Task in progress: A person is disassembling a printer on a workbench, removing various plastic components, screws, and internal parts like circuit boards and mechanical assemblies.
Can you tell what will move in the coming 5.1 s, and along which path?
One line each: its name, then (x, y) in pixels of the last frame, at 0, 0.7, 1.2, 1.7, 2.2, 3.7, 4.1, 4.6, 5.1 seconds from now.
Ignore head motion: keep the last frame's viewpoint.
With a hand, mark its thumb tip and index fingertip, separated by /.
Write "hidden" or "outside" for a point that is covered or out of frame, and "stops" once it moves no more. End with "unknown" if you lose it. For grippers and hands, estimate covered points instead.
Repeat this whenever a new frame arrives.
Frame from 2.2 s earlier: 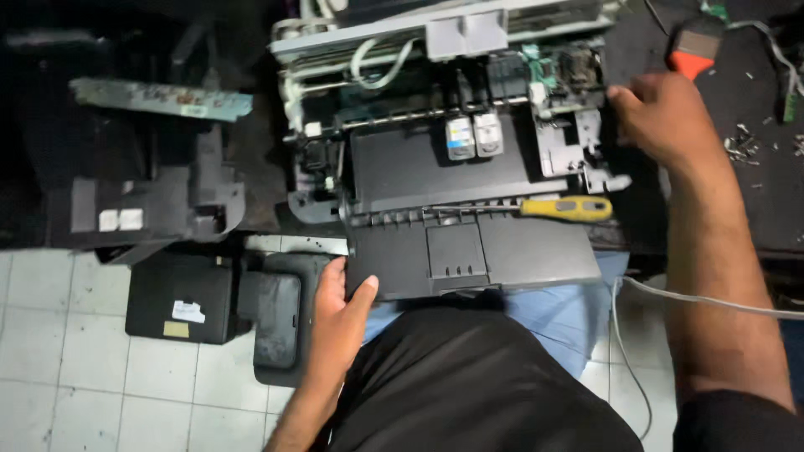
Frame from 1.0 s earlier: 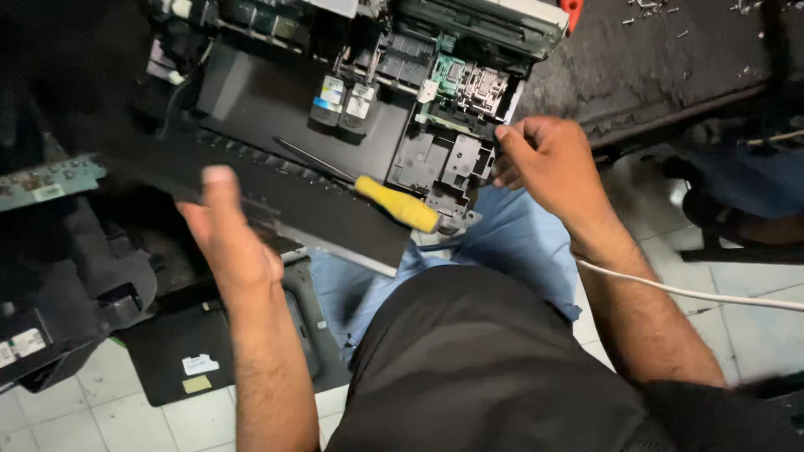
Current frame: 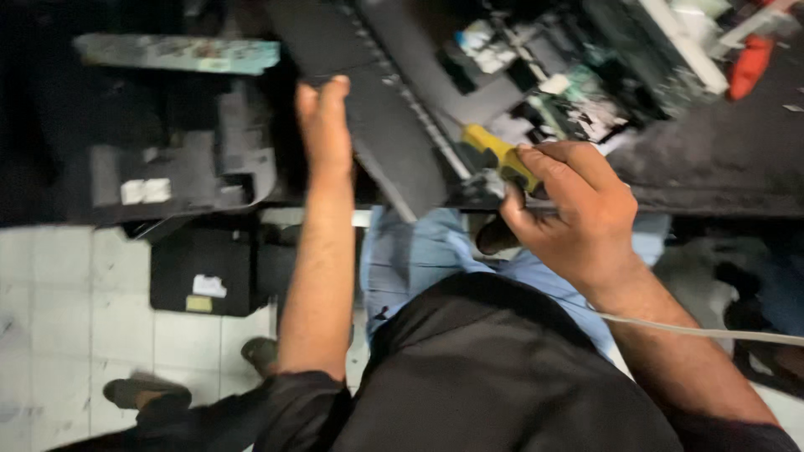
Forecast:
yellow-handled screwdriver: (480, 138) outside (780, 142) stops
left hand: (341, 84)/(334, 64) (502, 148)/(506, 101) (534, 127)/(552, 93) (515, 138)/(523, 118) (480, 136)/(483, 124) (512, 122)/(537, 75) (510, 107)/(542, 72) (519, 104)/(547, 75) (521, 101)/(533, 93)
right hand: (517, 178)/(526, 156) outside (739, 179)/(784, 189) (753, 198)/outside (571, 139)/(581, 121) (583, 144)/(584, 125) (580, 142)/(582, 129) (576, 154)/(586, 147) (584, 146)/(588, 146)

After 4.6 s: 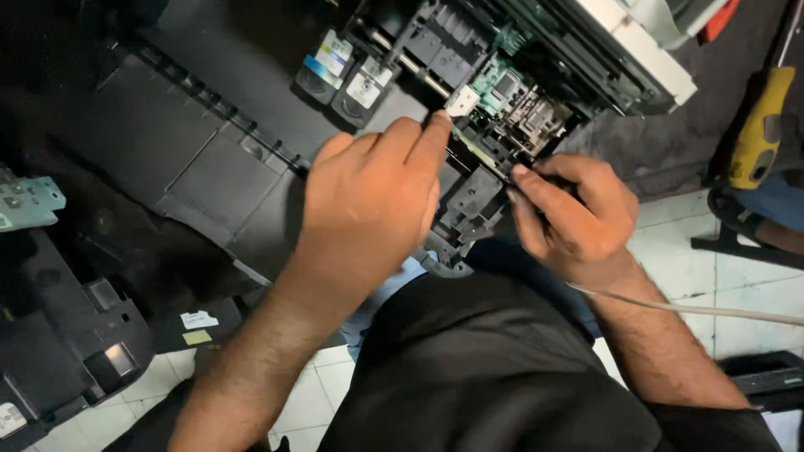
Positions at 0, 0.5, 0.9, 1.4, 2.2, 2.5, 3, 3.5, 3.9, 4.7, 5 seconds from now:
left hand: (421, 160)/(445, 118) (425, 143)/(436, 134) (442, 141)/(446, 115) (441, 148)/(460, 143) (463, 151)/(481, 145) (490, 130)/(485, 132) (468, 163)/(472, 150) (489, 179)/(479, 130) (486, 181)/(476, 131) (485, 142)/(464, 155) (481, 136)/(472, 145)
right hand: (513, 188)/(522, 179) (521, 175)/(524, 180) (522, 175)/(526, 180) (523, 187)/(527, 180) (525, 186)/(533, 167) (525, 189)/(525, 173) (524, 187)/(529, 177) (621, 200)/(642, 188) (563, 137)/(564, 118) (563, 135)/(563, 128) (556, 137)/(561, 132)

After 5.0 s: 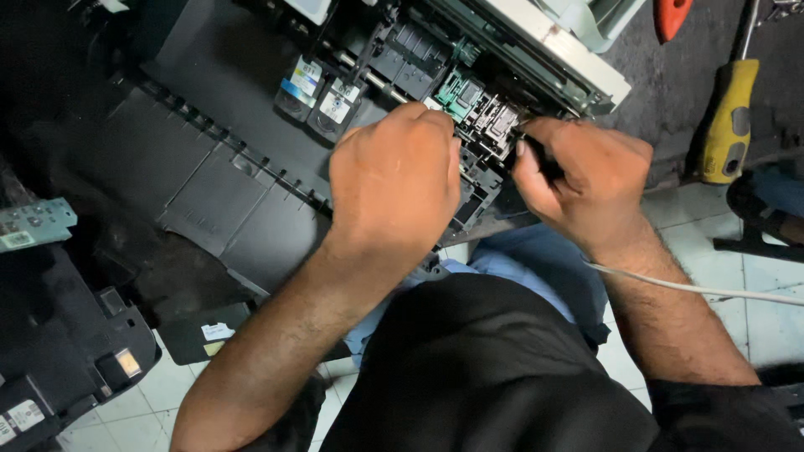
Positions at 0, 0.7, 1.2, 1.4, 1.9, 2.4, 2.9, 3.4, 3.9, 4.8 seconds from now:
left hand: (451, 142)/(444, 151) (449, 146)/(436, 155) (451, 154)/(424, 168) (455, 152)/(429, 160) (449, 142)/(451, 156) (437, 167)/(450, 163) (430, 175)/(444, 167) (454, 194)/(443, 138) (435, 196)/(433, 140) (431, 187)/(434, 130)
right hand: (523, 140)/(528, 135) (485, 195)/(495, 170) (481, 202)/(496, 178) (487, 192)/(498, 171) (498, 187)/(505, 169) (495, 188)/(502, 171) stops

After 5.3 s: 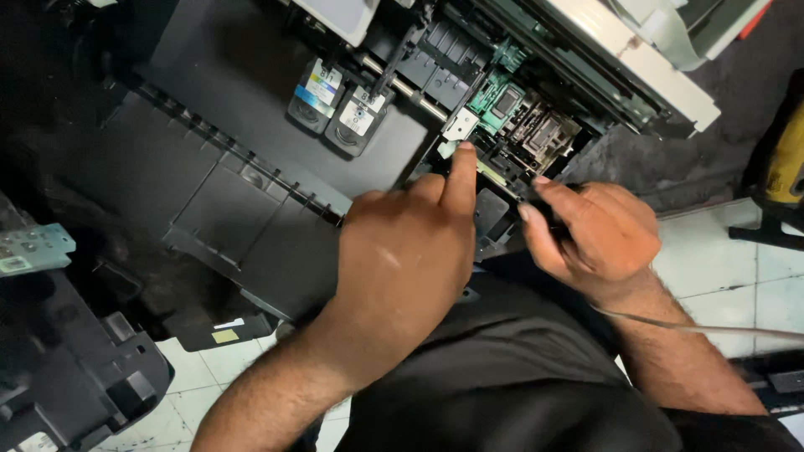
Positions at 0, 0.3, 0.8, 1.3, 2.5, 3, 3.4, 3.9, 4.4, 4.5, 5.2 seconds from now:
left hand: (444, 211)/(465, 152) (432, 201)/(463, 154) (436, 212)/(468, 148) (437, 209)/(465, 150) (410, 200)/(446, 147) (382, 179)/(450, 136) (340, 248)/(364, 208) (345, 266)/(344, 238) (374, 254)/(400, 205) (379, 247)/(420, 190) (427, 197)/(442, 157)
right hand: (524, 203)/(541, 185) (528, 205)/(542, 188) (540, 216)/(574, 190) (546, 220)/(557, 186) (528, 199)/(539, 183) (528, 196)/(541, 183) (530, 195)/(552, 191) (550, 195)/(568, 185) (502, 186)/(520, 166) (498, 184)/(507, 167) (505, 191)/(502, 173)

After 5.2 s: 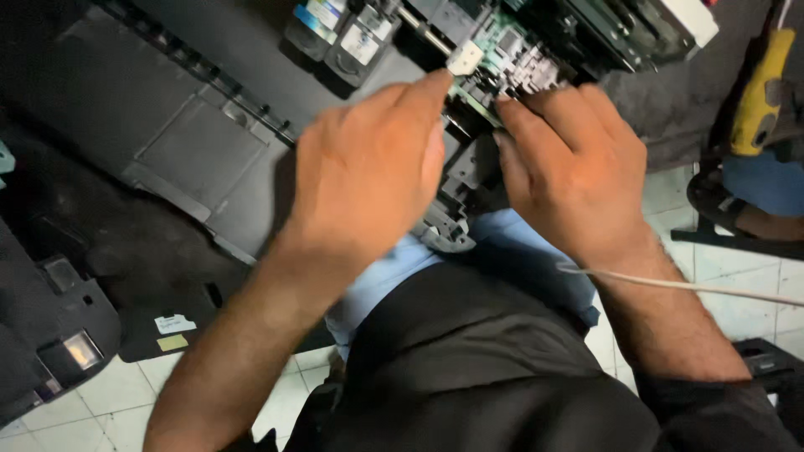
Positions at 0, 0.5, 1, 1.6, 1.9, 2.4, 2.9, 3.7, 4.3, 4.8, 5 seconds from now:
left hand: (427, 125)/(446, 80) (418, 81)/(423, 97) (409, 83)/(418, 106) (430, 135)/(409, 118) (438, 99)/(424, 104) (435, 90)/(430, 98) (450, 78)/(436, 76) (420, 93)/(436, 58) (453, 80)/(432, 66) (429, 115)/(434, 85) (440, 137)/(446, 81)
right hand: (506, 122)/(505, 102) (508, 121)/(504, 105) (507, 111)/(503, 96) (514, 121)/(506, 98) (515, 121)/(507, 98) (518, 115)/(509, 96) (509, 113)/(512, 93) (504, 108)/(518, 101) (498, 109)/(508, 94) (538, 162)/(560, 128) (532, 173)/(547, 137)

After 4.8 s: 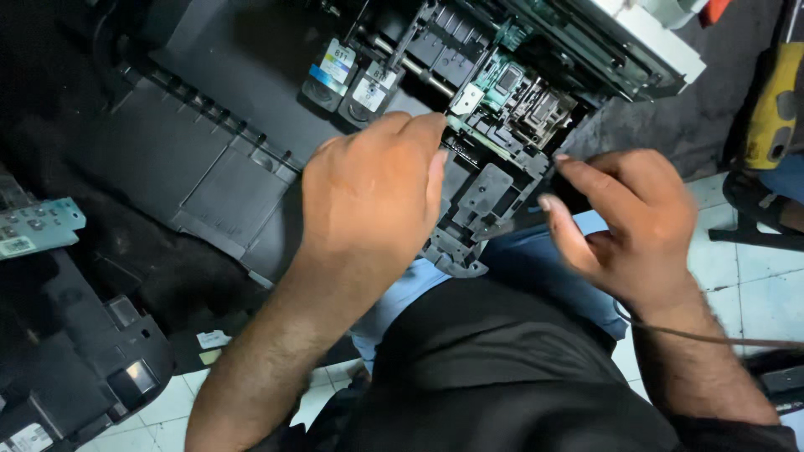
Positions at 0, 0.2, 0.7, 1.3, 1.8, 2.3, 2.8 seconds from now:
yellow-handled screwdriver: (786, 73) (786, 73) (786, 73) (786, 73) (786, 73) (786, 73) outside
left hand: (434, 157)/(438, 130) (446, 175)/(449, 124) (400, 218)/(399, 166) (320, 342)/(336, 302) (380, 320)/(354, 275) (338, 275)/(348, 262) (372, 291)/(348, 266)
right hand: (543, 193)/(562, 159) (538, 202)/(550, 168) (527, 219)/(542, 157) (534, 216)/(559, 154) (543, 218)/(554, 162) (729, 134)/outside outside

